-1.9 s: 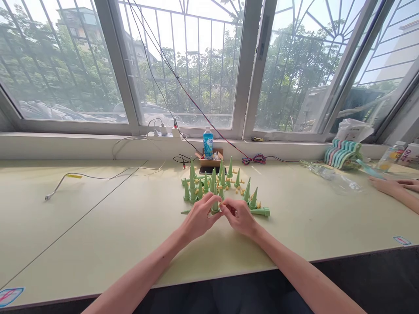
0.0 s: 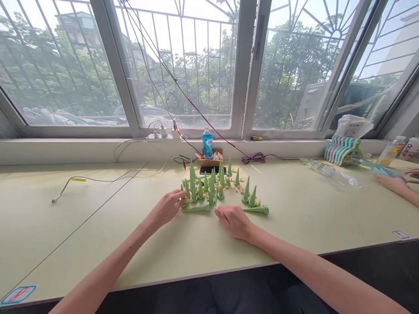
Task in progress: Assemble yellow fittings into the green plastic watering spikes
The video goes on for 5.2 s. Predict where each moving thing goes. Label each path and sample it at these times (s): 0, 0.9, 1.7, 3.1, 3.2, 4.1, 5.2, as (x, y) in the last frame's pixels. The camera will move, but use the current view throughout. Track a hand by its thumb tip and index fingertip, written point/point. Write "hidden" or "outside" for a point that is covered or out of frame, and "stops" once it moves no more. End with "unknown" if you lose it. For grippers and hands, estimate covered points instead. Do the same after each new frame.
green watering spike: (198, 208) (202, 207) (210, 210) (209, 210) (208, 211) (210, 208) (212, 208)
green watering spike: (258, 209) (258, 209) (258, 209) (258, 209) (258, 209) (238, 202) (225, 201)
left hand: (186, 199)/(190, 200) (196, 204)/(195, 206) (207, 208)/(209, 211) (212, 207)/(204, 211) (212, 207)/(204, 211) (214, 209)/(205, 215) (215, 210)/(206, 216)
right hand: (217, 210)/(223, 222) (215, 212)/(220, 220) (215, 217)/(213, 208) (218, 214)/(218, 213) (221, 212)/(222, 213) (236, 210)/(241, 209) (257, 211)/(253, 217)

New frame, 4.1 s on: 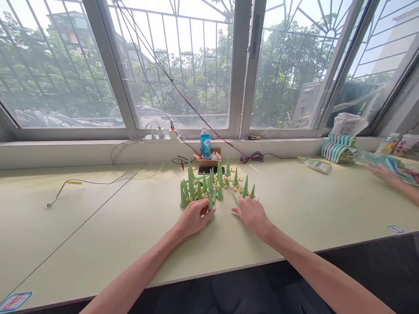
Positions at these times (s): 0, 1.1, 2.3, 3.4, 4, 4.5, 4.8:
green watering spike: (237, 201) (224, 201) (224, 201) hidden hidden hidden hidden
small yellow fitting: hidden (248, 210) (220, 199) (219, 202) (216, 206) stops
left hand: (214, 209)/(205, 215) (214, 210)/(205, 216) (210, 200)/(198, 209) (210, 197)/(200, 208) (213, 198)/(198, 210) stops
right hand: (235, 210)/(240, 209) (256, 210)/(252, 215) (225, 200)/(223, 204) (221, 203)/(218, 204) (219, 207)/(216, 207) stops

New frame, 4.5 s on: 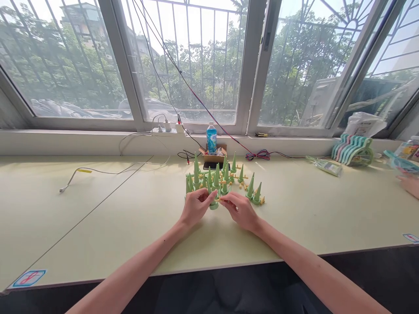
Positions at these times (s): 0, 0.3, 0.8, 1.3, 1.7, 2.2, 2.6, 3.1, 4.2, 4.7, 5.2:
green watering spike: (213, 199) (213, 199) (214, 198) (217, 195) (217, 195) (216, 195) (217, 195) (218, 198) (220, 205) (219, 204) (222, 195)
small yellow fitting: (219, 201) (219, 201) (220, 202) (222, 200) (223, 200) (222, 199) (222, 200) (225, 198) (224, 198) (225, 198) (227, 195)
left hand: (216, 192)/(204, 205) (217, 194)/(203, 205) (217, 196)/(204, 205) (219, 200)/(212, 202) (219, 202)/(211, 206) (218, 197)/(213, 201) (219, 200)/(214, 205) (219, 202)/(223, 196) (219, 198)/(218, 195) (219, 200)/(219, 196) (211, 187)/(212, 208)
right hand: (223, 202)/(219, 203) (223, 202)/(220, 204) (224, 202)/(223, 207) (227, 199)/(226, 206) (227, 198)/(231, 209) (223, 200)/(223, 202) (225, 200)/(226, 207) (225, 197)/(228, 205) (227, 198)/(228, 206) (227, 198)/(230, 206) (230, 194)/(231, 202)

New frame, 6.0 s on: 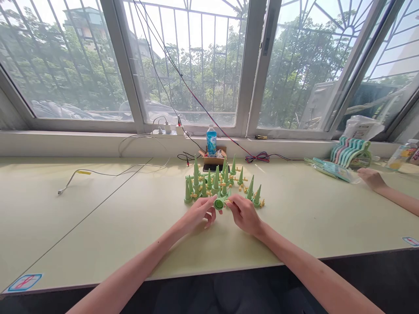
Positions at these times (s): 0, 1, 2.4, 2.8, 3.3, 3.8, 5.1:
left hand: (218, 196)/(221, 213) (221, 204)/(228, 196) (223, 203)/(220, 213) (224, 206)/(220, 209) (224, 207)/(223, 205) (224, 205)/(224, 199) (221, 203)/(228, 206)

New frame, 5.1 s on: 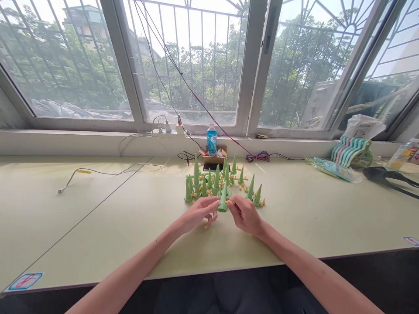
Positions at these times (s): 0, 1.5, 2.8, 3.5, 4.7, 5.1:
left hand: (222, 202)/(229, 205) (220, 194)/(222, 213) (224, 207)/(225, 202) (223, 204)/(225, 195) (220, 198)/(219, 212) (221, 201)/(221, 212)

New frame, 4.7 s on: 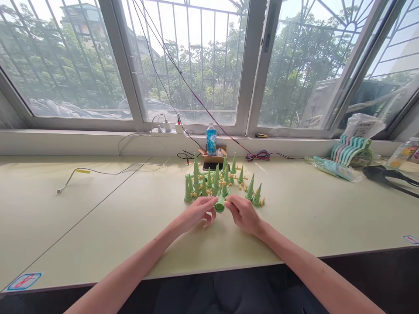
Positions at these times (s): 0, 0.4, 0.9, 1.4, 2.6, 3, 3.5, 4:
left hand: (220, 198)/(219, 211) (221, 201)/(221, 212) (220, 205)/(218, 215) (222, 207)/(225, 203) (221, 198)/(220, 214) (219, 203)/(212, 215) (221, 202)/(215, 209) (219, 202)/(220, 205)

